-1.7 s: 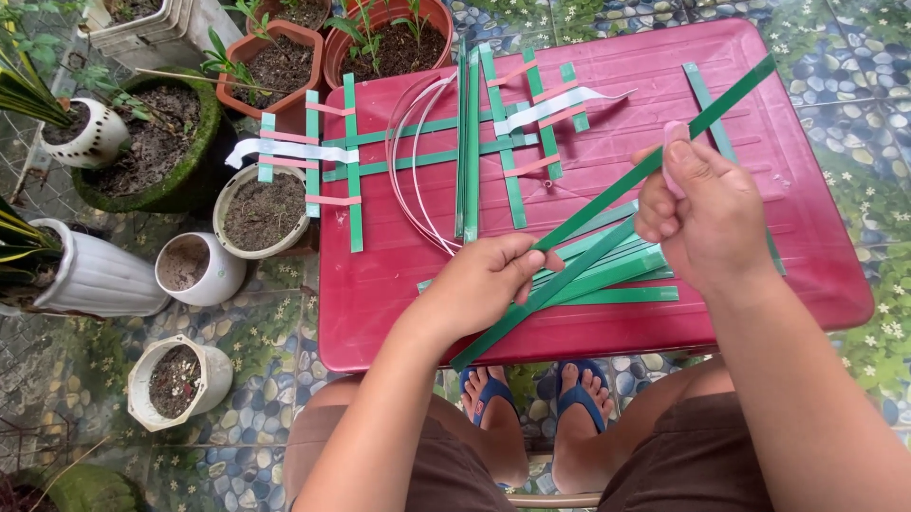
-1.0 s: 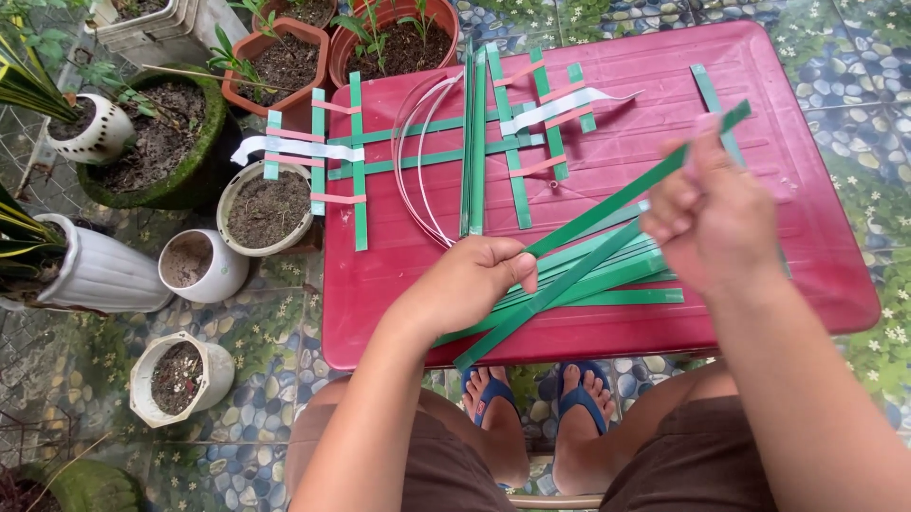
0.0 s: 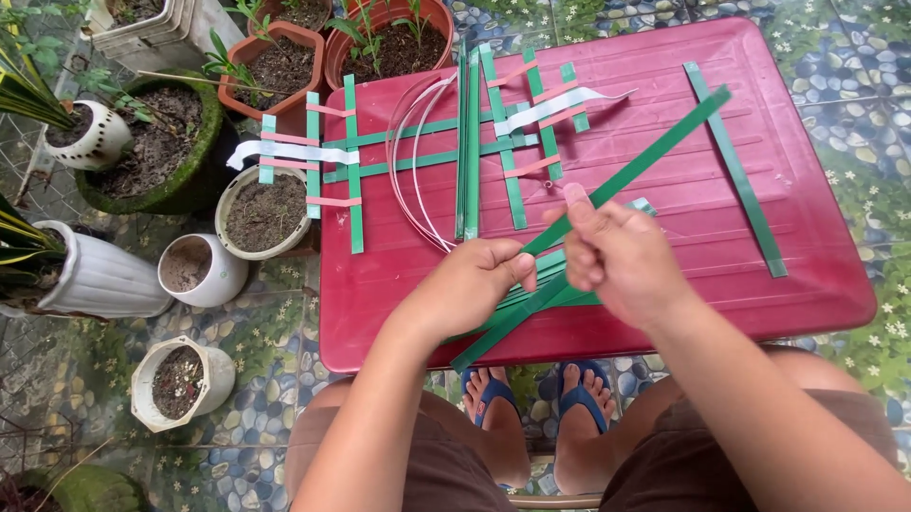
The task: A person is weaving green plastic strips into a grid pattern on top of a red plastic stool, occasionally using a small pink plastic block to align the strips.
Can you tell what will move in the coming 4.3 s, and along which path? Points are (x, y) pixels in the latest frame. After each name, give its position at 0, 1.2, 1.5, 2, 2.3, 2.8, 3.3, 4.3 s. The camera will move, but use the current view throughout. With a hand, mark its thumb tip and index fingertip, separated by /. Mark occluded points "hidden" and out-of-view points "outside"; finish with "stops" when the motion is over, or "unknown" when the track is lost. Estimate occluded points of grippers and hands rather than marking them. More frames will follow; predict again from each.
small pink plastic block: (575, 199) (730, 134) (728, 147) (740, 129) (745, 124) (580, 193) (613, 186) (716, 142)
green plastic strip: (598, 196) (626, 184) (634, 161) (622, 170) (635, 175) (644, 168) (649, 169) (630, 174)
left hand: (529, 261)/(532, 292) (504, 221)/(511, 284) (509, 224)/(510, 247) (505, 221)/(504, 245) (514, 228)/(500, 258) (527, 231)/(521, 250) (535, 234)/(514, 258) (510, 229)/(512, 251)
right hand: (579, 194)/(592, 235) (742, 109)/(700, 126) (740, 118)/(723, 156) (756, 117)/(695, 107) (761, 109)/(709, 119) (589, 190)/(589, 239) (618, 171)/(572, 198) (734, 120)/(688, 132)

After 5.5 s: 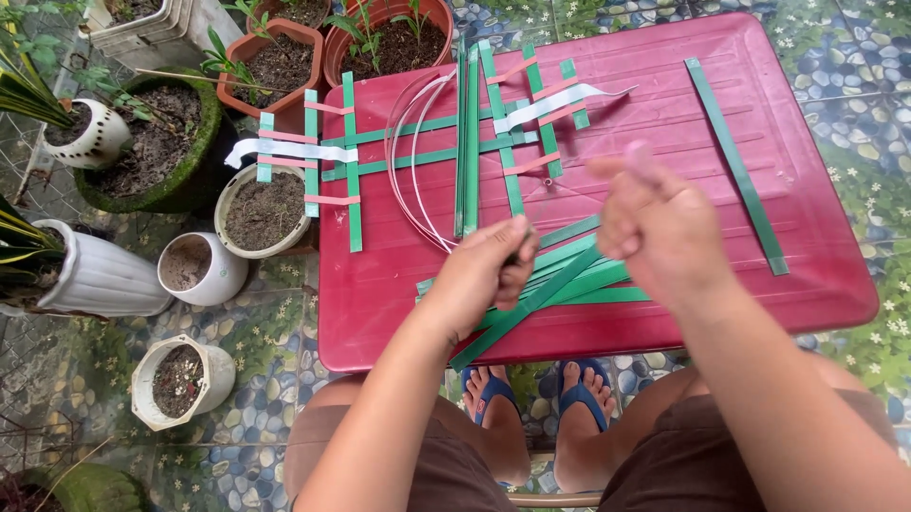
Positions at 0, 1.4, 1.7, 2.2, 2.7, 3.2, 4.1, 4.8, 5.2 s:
small pink plastic block: (642, 164) (764, 147) (697, 148) (659, 163) (673, 156) (579, 202) (641, 163) (594, 191) (654, 154)
green plastic strip: (524, 245) (708, 171) stops
green plastic strip: (551, 287) (551, 287) (550, 280) (549, 267) (549, 254) (560, 221) (566, 230) (558, 224) (556, 228)
left hand: (522, 217)/(527, 253) (563, 305)/(526, 262) (525, 278)/(520, 272) (539, 290)/(529, 258) (531, 259)/(525, 255) (538, 241)/(536, 256) (540, 249)/(547, 273) (546, 240)/(552, 268) (539, 244)/(539, 276)
right hand: (630, 163)/(594, 160) (757, 159)/(765, 173) (692, 152)/(713, 192) (653, 171)/(685, 203) (658, 162)/(692, 201) (583, 184)/(556, 196) (649, 145)/(616, 169) (593, 175)/(577, 209) (659, 131)/(627, 152)

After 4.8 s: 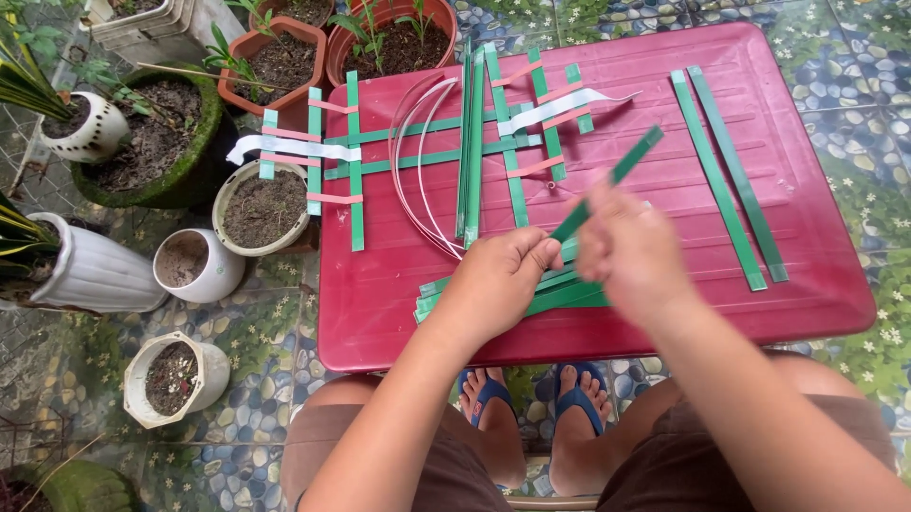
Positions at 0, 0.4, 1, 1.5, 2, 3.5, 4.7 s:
small pink plastic block: (598, 195) (659, 159) (621, 170) (613, 191) (654, 159) (546, 219) hidden
green plastic strip: (568, 226) (567, 230) (568, 227) (575, 215) (573, 218) (577, 211) (435, 186)
left hand: (550, 243)/(555, 270) (543, 247)/(542, 279) (541, 247)/(541, 277) (541, 244)/(542, 255) (533, 240)/(530, 260) (540, 240)/(539, 263) (456, 190)/(476, 184)
right hand: (597, 179)/(581, 212) (664, 136)/(632, 157) (626, 157)/(618, 193) (620, 170)/(577, 185) (660, 141)/(628, 159) (550, 219)/(551, 246) (542, 237)/(534, 242)

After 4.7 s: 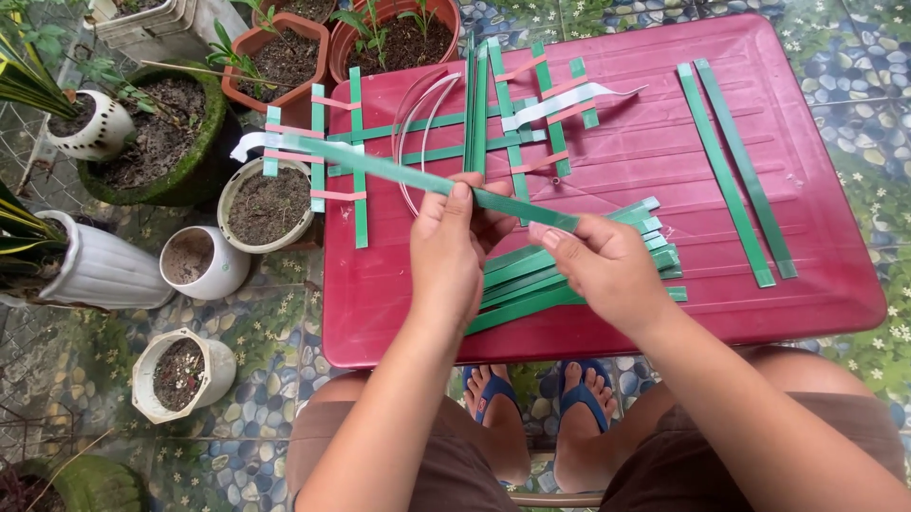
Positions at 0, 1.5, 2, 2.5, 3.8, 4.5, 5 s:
small pink plastic block: hidden (547, 217) (554, 217) (575, 197) (572, 198) (542, 219) (570, 202)
green plastic strip: (438, 185) (576, 211) (579, 218) (559, 229) (604, 194) (599, 195) (596, 193)
left hand: (459, 189)/(479, 182) (531, 253)/(538, 281) (537, 261)/(536, 289) (531, 256)/(530, 286) (545, 243)/(542, 256) (534, 239)/(530, 259) (541, 238)/(539, 258)
right hand: (545, 235)/(537, 241) (557, 210)/(563, 245) (555, 210)/(564, 249) (580, 196)/(574, 231) (577, 192)/(565, 238) (544, 219)/(555, 251) (578, 201)/(575, 233)

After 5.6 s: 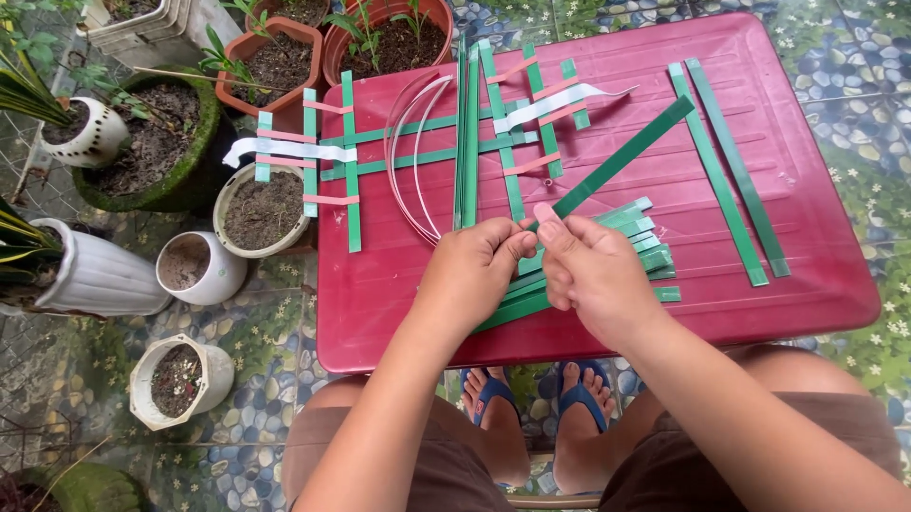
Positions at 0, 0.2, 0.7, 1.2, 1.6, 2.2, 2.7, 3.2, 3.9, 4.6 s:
small pink plastic block: (545, 216) (560, 198) (641, 151) (592, 197) (752, 155) (737, 138) (688, 150) (713, 140) (606, 165) (693, 136)
green plastic strip: (587, 188) (583, 193) (578, 211) (570, 170) (728, 170) (699, 125) stops
green plastic strip: hidden hidden hidden hidden (553, 239) (550, 240) (546, 244) (567, 182) (565, 194) (590, 201)
left hand: (529, 234)/(529, 258) (529, 236)/(527, 261) (524, 243)/(524, 264) (538, 242)/(551, 241) (507, 272)/(500, 249) (480, 264)/(490, 251) (482, 261)/(487, 259) (498, 234)/(494, 232) (508, 247)/(521, 240) (520, 247)/(528, 246)
right hand: (542, 217)/(553, 253) (567, 197)/(576, 229) (645, 145)/(640, 172) (561, 215)/(567, 216) (752, 181)/(737, 159) (727, 151)/(749, 184) (671, 154)/(709, 194) (682, 144)/(712, 184) (617, 162)/(594, 194) (702, 114)/(659, 128)

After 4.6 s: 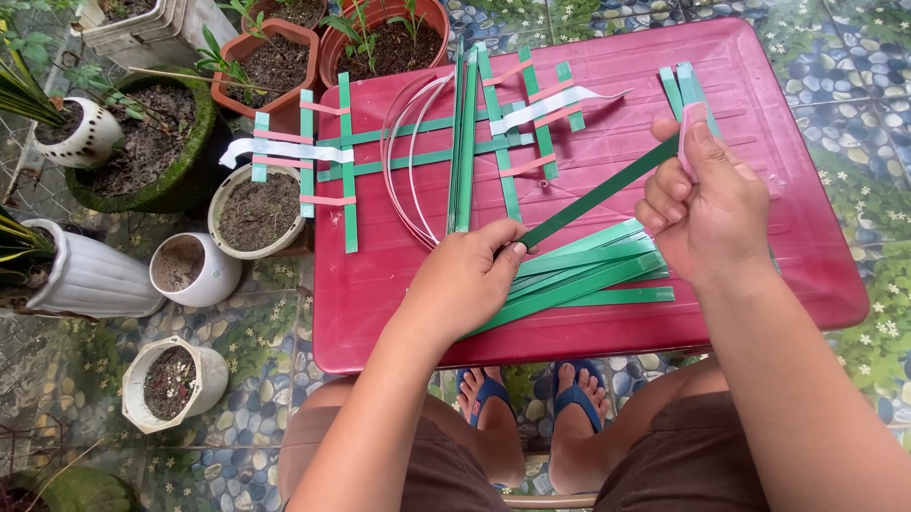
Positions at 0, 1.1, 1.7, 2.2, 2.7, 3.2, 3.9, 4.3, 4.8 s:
small pink plastic block: (690, 137) (664, 149) (628, 171) (667, 147) (554, 203) (641, 152) (708, 127) (717, 121) (698, 135)
green plastic strip: (589, 201) (584, 205) (585, 209) (587, 203) (589, 192) (582, 203) (608, 187) (614, 198) (603, 190)
left hand: (520, 246)/(528, 245) (518, 247)/(531, 248) (536, 245)/(545, 244) (521, 243)/(533, 247) (523, 239)/(531, 242) (519, 243)/(526, 251) (523, 239)/(531, 226) (524, 248)/(537, 250) (518, 242)/(526, 241)
right hand: (700, 116)/(657, 129) (663, 140)/(627, 163) (632, 160)/(599, 185) (670, 136)/(639, 151) (562, 202)/(563, 237) (647, 143)/(619, 158) (721, 111)/(664, 118) (735, 104)/(690, 121) (713, 117)/(688, 185)

